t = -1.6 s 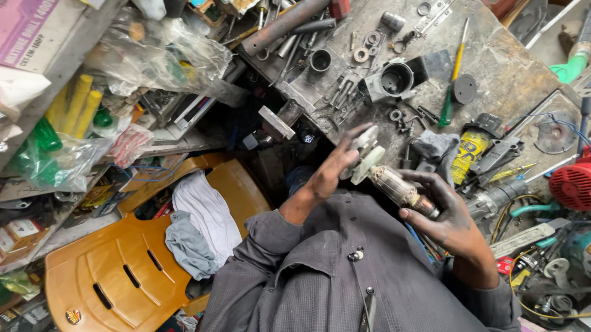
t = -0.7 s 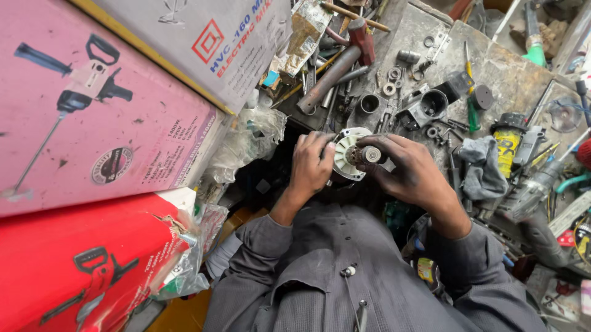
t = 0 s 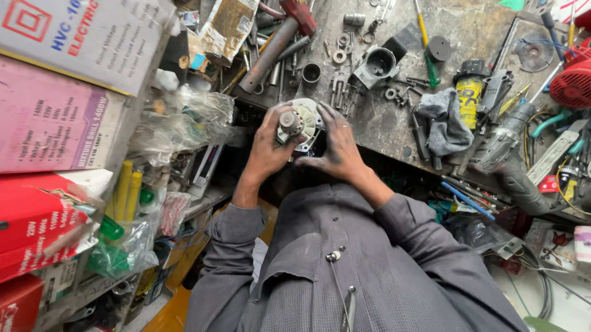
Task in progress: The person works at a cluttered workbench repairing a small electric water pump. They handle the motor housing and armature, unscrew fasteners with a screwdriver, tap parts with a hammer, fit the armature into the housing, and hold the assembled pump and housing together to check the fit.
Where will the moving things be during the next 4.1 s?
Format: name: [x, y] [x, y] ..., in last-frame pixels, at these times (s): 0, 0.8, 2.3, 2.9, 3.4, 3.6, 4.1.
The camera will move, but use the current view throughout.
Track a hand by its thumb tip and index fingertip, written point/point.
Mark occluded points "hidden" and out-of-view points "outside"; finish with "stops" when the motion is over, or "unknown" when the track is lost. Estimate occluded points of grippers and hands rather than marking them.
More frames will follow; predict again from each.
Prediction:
motor armature with fan and end plate: [294, 124] [282, 120] [304, 117] [313, 113] stops
claw hammer with black handle: [435, 155] [435, 155] [438, 118] [397, 98] [319, 109] [330, 81] [354, 83]
left hand: [305, 137]/[292, 108] [307, 116]/[290, 107] [322, 115]/[312, 110] [329, 113]/[317, 101] stops
right hand: [298, 162]/[320, 104] [315, 147]/[333, 106] [432, 123]/[449, 109] [414, 114]/[403, 97] [343, 120]/[332, 102] [366, 102]/[351, 77] [378, 94]/[371, 73]

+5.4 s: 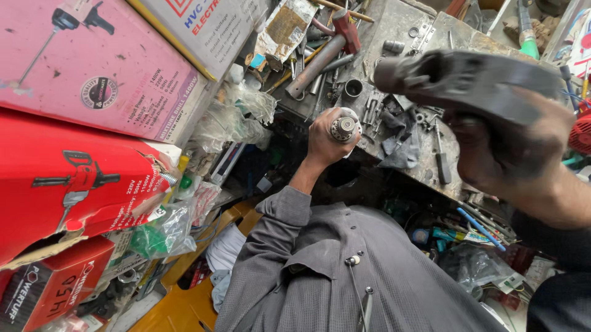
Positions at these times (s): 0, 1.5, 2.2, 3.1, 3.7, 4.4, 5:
motor armature with fan and end plate: [344, 128] [342, 131] [341, 131] [332, 133] [332, 133] [301, 115] [310, 118]
claw hammer with black handle: [476, 94] [375, 114] [438, 111] [490, 165] [457, 165] [456, 159] [446, 169]
left hand: [358, 130]/[350, 120] [359, 133]/[349, 118] [356, 136]/[348, 124] [318, 141]/[301, 119] [345, 145]/[340, 116] [295, 104]/[303, 101] [326, 115]/[319, 107]
right hand: [441, 115]/[427, 98] [373, 134]/[364, 110] [429, 123]/[431, 110] [488, 168]/[486, 159] [454, 174]/[458, 162] [454, 169]/[452, 154] [445, 179]/[443, 169]

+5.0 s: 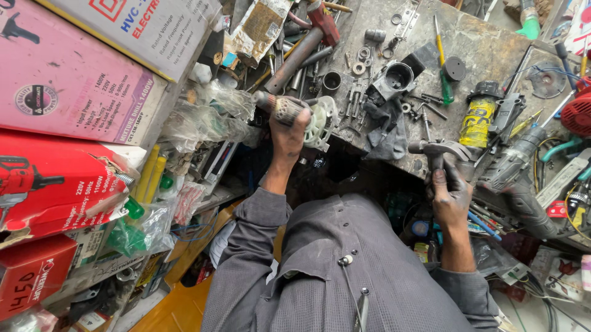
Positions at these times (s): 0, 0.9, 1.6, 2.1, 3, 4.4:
motor armature with fan and end plate: [293, 113] [330, 120] [334, 120] [335, 122] [329, 119] [310, 128]
claw hammer with black handle: [437, 159] [409, 121] [402, 78] [462, 72] [402, 96] [464, 167]
left hand: [308, 110]/[301, 102] [347, 116]/[335, 111] [348, 123]/[336, 111] [350, 125]/[337, 113] [349, 125]/[323, 103] [316, 142]/[283, 113]
right hand: [436, 169]/[435, 158] [410, 138]/[409, 129] [404, 105]/[393, 80] [409, 119]/[394, 92] [405, 115]/[399, 105] [455, 178]/[464, 170]

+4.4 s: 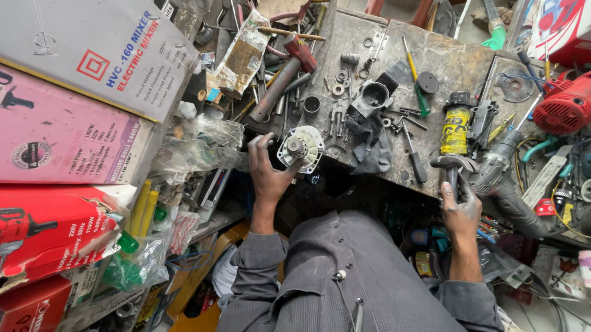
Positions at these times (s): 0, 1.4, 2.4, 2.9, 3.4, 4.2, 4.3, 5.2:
motor armature with fan and end plate: [298, 148] [301, 147] [300, 148] [295, 146] [290, 152] [334, 162] [342, 165] [345, 171]
claw hammer with black handle: [452, 172] [448, 173] [439, 167] [422, 156] [416, 152] [437, 154] stops
left hand: [305, 162]/[271, 136] [307, 163]/[277, 139] [317, 164]/[281, 131] [317, 150]/[293, 122] [310, 148]/[294, 131] [360, 166]/[355, 150] [366, 172]/[362, 160] [351, 169]/[365, 170]
right hand: [446, 183]/[453, 176] [444, 183]/[455, 172] [434, 176]/[446, 165] [418, 162]/[428, 146] [413, 166]/[423, 154] [480, 163]/[491, 152] [482, 160]/[491, 148] [453, 150]/[458, 137]

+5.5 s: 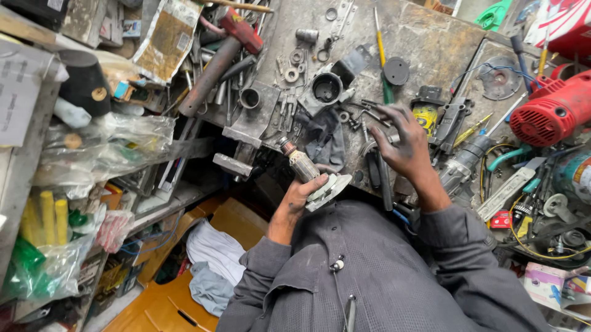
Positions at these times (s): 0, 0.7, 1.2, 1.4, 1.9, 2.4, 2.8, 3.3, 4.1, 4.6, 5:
motor armature with fan and end plate: [307, 172] [300, 176] [305, 167] [311, 160] [310, 162] [307, 158] [316, 132] [337, 108] [336, 123] stops
aluminium gear housing: [325, 91] [325, 91] [325, 91] [325, 91] [325, 91] [322, 94] [391, 70] [412, 149] [374, 169] [319, 179] [323, 170]
small ball bearing: [344, 116] [344, 116] [344, 116] [344, 116] [369, 109] hidden hidden hidden hidden hidden [377, 149]
left hand: [324, 176]/[335, 171] [321, 174]/[337, 171] [320, 167]/[332, 168] [328, 160]/[331, 161] [332, 163]/[326, 162] [331, 164]/[317, 160] [332, 145]/[314, 133] [332, 115]/[328, 104] [327, 156]/[336, 140] [300, 160]/[327, 151] [304, 160]/[327, 148]
right hand: [373, 132]/[379, 107] [336, 114]/[312, 70] [369, 108]/[370, 102] [349, 125]/[343, 110] [374, 98]/[367, 99] [336, 115]/[321, 76] [390, 74]/[396, 53] [401, 187]/[399, 171] [373, 150]/[355, 139] [338, 151]/[341, 161] [381, 143]/[380, 129]

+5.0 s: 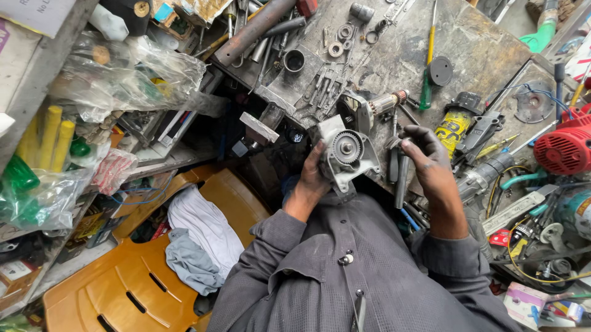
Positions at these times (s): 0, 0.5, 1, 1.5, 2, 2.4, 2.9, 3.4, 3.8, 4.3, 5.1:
claw hammer with black handle: [403, 172] [403, 172] [403, 172] [403, 172] [403, 172] [403, 172] [406, 155] [450, 161] [462, 212] [406, 194] [435, 193]
aluminium gear housing: [345, 153] [347, 159] [349, 161] [349, 166] [344, 167] [340, 163] [342, 161] [352, 158] stops
small ball bearing: [404, 143] [365, 151] [367, 154] [360, 165] [358, 167] [349, 164] [347, 161] [356, 160] stops
left hand: [321, 141]/[346, 135] [334, 150]/[345, 139] [339, 152]/[351, 140] [333, 154]/[355, 146] [326, 160]/[354, 146] [316, 160]/[340, 139] [314, 152]/[339, 123] [325, 155]/[349, 121] [333, 149]/[354, 122] [332, 148]/[354, 122] [332, 147]/[352, 127]
right hand: [403, 140]/[403, 126] [369, 155]/[374, 145] [370, 167]/[373, 157] [363, 180]/[361, 163] [356, 183]/[360, 156] [390, 167]/[405, 144] [387, 157]/[412, 148] [445, 165]/[435, 149] [432, 202]/[423, 183] [399, 192]/[393, 180] [405, 188]/[396, 176]

